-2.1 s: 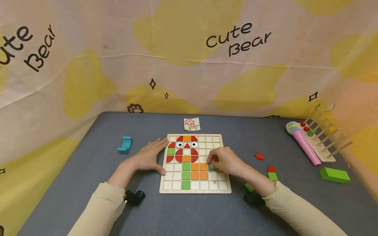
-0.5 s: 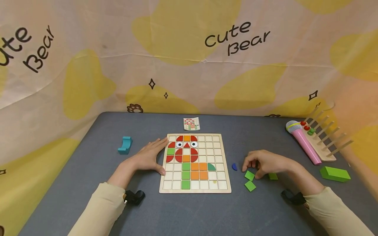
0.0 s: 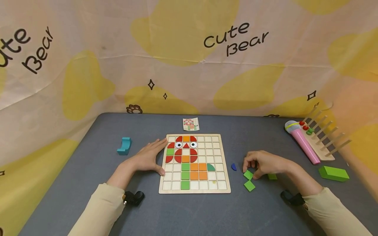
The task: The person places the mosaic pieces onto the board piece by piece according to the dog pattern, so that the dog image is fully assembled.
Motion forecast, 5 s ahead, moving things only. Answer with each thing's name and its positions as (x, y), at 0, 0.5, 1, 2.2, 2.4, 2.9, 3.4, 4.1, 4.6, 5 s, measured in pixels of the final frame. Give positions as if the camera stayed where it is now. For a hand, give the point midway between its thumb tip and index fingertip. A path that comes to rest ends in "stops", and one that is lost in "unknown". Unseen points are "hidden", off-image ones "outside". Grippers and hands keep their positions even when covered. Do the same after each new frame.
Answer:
green square tile: (248, 175) (248, 171) (233, 167) (212, 176) stops
right hand: (248, 177) (247, 172) (231, 169) (211, 174) (211, 174) (210, 175) (219, 170) (242, 179) (248, 184) (248, 187)

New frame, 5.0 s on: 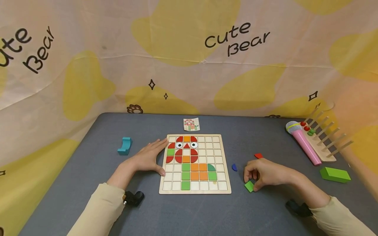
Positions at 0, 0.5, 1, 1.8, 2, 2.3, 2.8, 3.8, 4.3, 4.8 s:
green square tile: (249, 186) (246, 182) (227, 179) (213, 185) stops
right hand: (249, 188) (245, 182) (225, 178) (212, 186) (212, 186) (212, 186) (213, 179) (255, 153) (254, 156) (253, 156)

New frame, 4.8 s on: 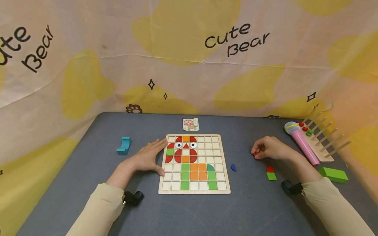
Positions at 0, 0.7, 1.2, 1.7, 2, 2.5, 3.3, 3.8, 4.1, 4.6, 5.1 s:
red quarter-circle tile: (256, 154) (228, 137) (211, 134) (202, 141) (201, 145) stops
green square tile: (271, 176) (271, 176) (271, 176) (271, 176) (271, 176) (271, 176) (271, 176) (271, 176) (271, 176) (266, 175) (257, 169)
right hand: (252, 156) (224, 140) (207, 135) (198, 141) (197, 144) (197, 145) (227, 146) (259, 165) (270, 176) (266, 176) (256, 168)

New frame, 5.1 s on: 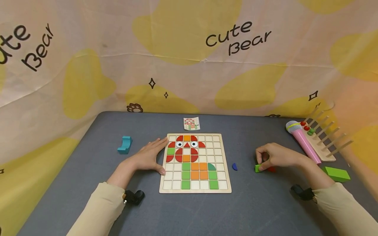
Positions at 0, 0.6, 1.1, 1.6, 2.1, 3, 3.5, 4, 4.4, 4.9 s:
green square tile: (258, 168) (230, 151) (213, 146) (203, 149) stops
right hand: (257, 168) (227, 152) (210, 146) (202, 146) (200, 149) (225, 146) (253, 156) (269, 166) (270, 169) (269, 165)

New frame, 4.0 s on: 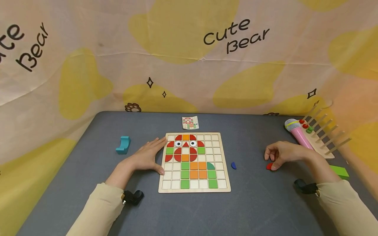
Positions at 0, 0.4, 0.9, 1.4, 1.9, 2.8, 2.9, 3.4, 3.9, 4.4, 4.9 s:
red quarter-circle tile: (269, 167) (270, 166) (269, 162) (249, 154) (220, 148) (202, 157) stops
right hand: (268, 165) (269, 167) (268, 164) (246, 155) (216, 147) (198, 156) (198, 156) (200, 156) (216, 155) (232, 165) (232, 168)

